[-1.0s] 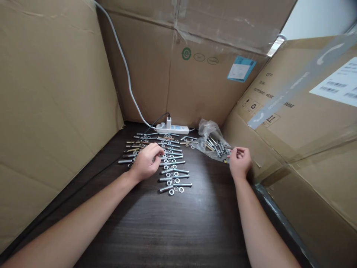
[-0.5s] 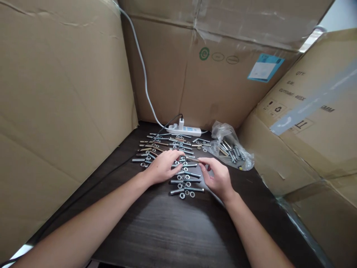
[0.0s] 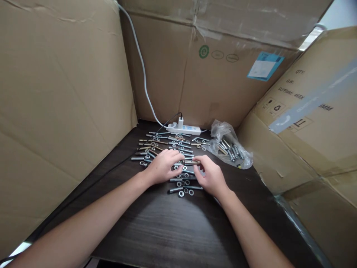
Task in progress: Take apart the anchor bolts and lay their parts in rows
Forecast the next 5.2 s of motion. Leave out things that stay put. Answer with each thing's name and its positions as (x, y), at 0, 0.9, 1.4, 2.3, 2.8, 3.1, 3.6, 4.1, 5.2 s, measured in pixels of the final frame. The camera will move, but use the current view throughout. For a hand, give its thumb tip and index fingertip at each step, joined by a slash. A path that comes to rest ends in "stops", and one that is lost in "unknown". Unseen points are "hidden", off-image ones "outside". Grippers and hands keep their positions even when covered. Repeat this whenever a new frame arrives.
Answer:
brass-colored anchor bolt with nut: (190, 162) (190, 170) (194, 169) (209, 163) (216, 161) (214, 160) (214, 158) (216, 157) (217, 155)
left hand: (182, 166)/(184, 164) (182, 165)/(186, 164) (179, 169)/(191, 167) (185, 176)/(195, 158) (197, 136)/(214, 139) (201, 134)/(220, 134) (197, 142)/(215, 142) (194, 143)/(210, 143) (199, 148)/(213, 146)
right hand: (196, 167)/(192, 163) (188, 171)/(194, 177) (192, 170)/(198, 178) (206, 164)/(216, 174) (212, 161)/(220, 171) (211, 160)/(216, 170) (212, 157)/(212, 164) (214, 156)/(217, 165) (215, 154)/(217, 164)

